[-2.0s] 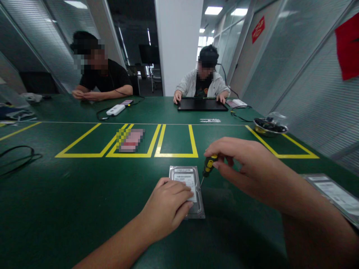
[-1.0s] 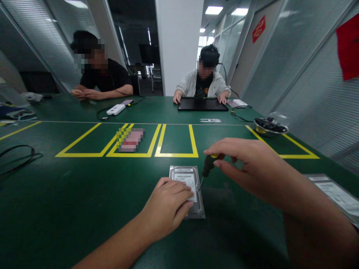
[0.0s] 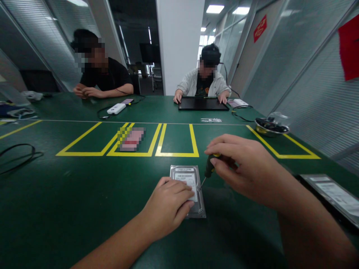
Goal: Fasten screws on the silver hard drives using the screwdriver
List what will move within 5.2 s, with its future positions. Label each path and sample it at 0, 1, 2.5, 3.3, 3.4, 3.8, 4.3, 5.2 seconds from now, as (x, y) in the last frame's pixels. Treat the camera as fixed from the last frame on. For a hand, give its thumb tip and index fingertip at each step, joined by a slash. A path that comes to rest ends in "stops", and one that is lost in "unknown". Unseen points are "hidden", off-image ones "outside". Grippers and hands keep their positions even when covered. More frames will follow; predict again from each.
black and yellow screwdriver: hidden hidden hidden hidden hidden hidden (225, 182) (238, 180)
right hand: (213, 159)/(208, 161) (209, 162)/(207, 159) (209, 158)/(212, 158) (210, 160)/(213, 161) (210, 160)/(213, 162) (211, 165)/(213, 164) (231, 175)/(235, 176) (240, 182)/(242, 183)

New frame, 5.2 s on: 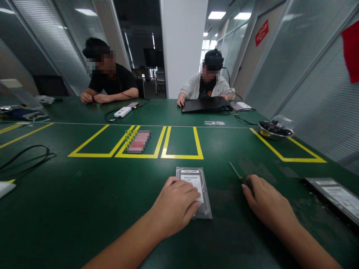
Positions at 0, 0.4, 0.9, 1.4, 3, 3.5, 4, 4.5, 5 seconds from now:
left hand: (199, 203)/(203, 199) (202, 207)/(198, 203) (170, 176)/(162, 188) (172, 178)/(163, 189) stops
right hand: (245, 184)/(247, 185) (242, 188)/(241, 183) (241, 189)/(239, 180) (247, 187)/(249, 182) unknown

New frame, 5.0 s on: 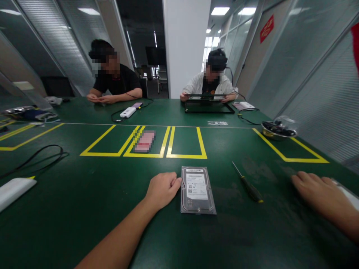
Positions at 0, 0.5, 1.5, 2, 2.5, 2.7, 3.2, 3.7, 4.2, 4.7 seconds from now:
left hand: (179, 178)/(171, 187) (179, 179)/(172, 187) (179, 179)/(172, 188) (179, 179)/(172, 187) (179, 179)/(172, 187) (179, 179)/(171, 188) (180, 177)/(174, 186) (191, 195)/(197, 192) (190, 193)/(196, 191) (178, 178)/(179, 182)
right hand: (305, 184)/(295, 183) (313, 191)/(304, 190) unknown

